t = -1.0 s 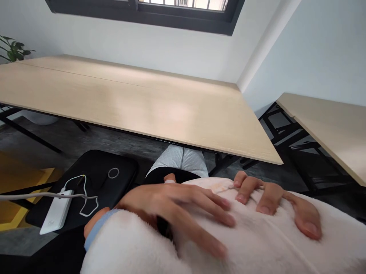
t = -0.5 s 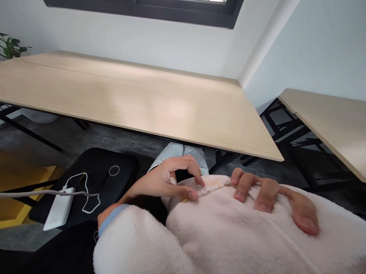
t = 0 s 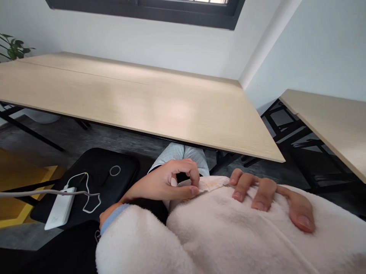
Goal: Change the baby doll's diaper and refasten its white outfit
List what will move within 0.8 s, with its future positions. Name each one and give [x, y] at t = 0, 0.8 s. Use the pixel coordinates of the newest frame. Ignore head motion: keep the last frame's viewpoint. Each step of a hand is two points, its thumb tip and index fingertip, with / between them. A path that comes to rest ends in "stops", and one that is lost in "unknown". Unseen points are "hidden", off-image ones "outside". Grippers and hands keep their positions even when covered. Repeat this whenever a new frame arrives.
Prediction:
left hand: [202, 193]/[191, 194] [200, 183]/[189, 187]
right hand: [284, 230]/[247, 188] [286, 249]/[277, 227]

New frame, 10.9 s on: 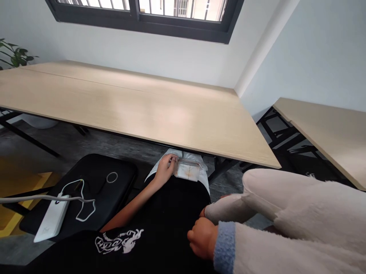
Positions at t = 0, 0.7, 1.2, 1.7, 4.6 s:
baby doll in white outfit: hidden hidden [203, 120] [199, 109] [193, 125]

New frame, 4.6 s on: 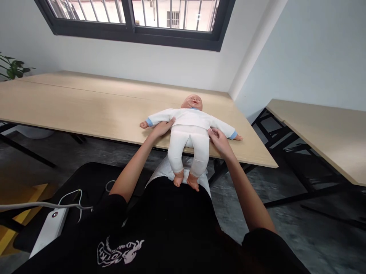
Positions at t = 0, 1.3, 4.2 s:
white disposable diaper: [186, 177] [186, 177] [194, 199]
left hand: [176, 118]/[174, 125] [181, 169]/[179, 164] [173, 196]/[180, 189]
right hand: [207, 128]/[207, 131] [195, 171]/[196, 171] [198, 214]/[198, 216]

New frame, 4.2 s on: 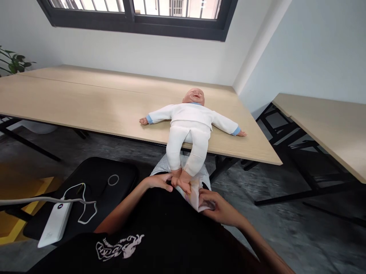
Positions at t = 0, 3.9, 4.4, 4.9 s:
baby doll in white outfit: [192, 124] [198, 120] [195, 121] [191, 122]
white disposable diaper: [193, 196] [187, 169] [188, 164] [188, 159]
left hand: [172, 192]/[179, 185] [179, 97]/[206, 103] unknown

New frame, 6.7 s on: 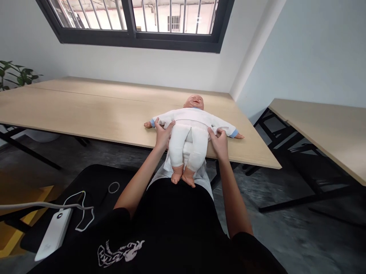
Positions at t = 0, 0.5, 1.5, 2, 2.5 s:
white disposable diaper: [187, 155] [188, 152] [184, 158] [188, 139] hidden
left hand: [174, 121]/[160, 117] [186, 151]/[176, 132] [178, 148]/[173, 130] [175, 143]/[174, 131] [178, 150]/[175, 135]
right hand: [209, 128]/[216, 129] [187, 153]/[208, 136] [192, 175]/[183, 163] [200, 135]/[194, 134] unknown

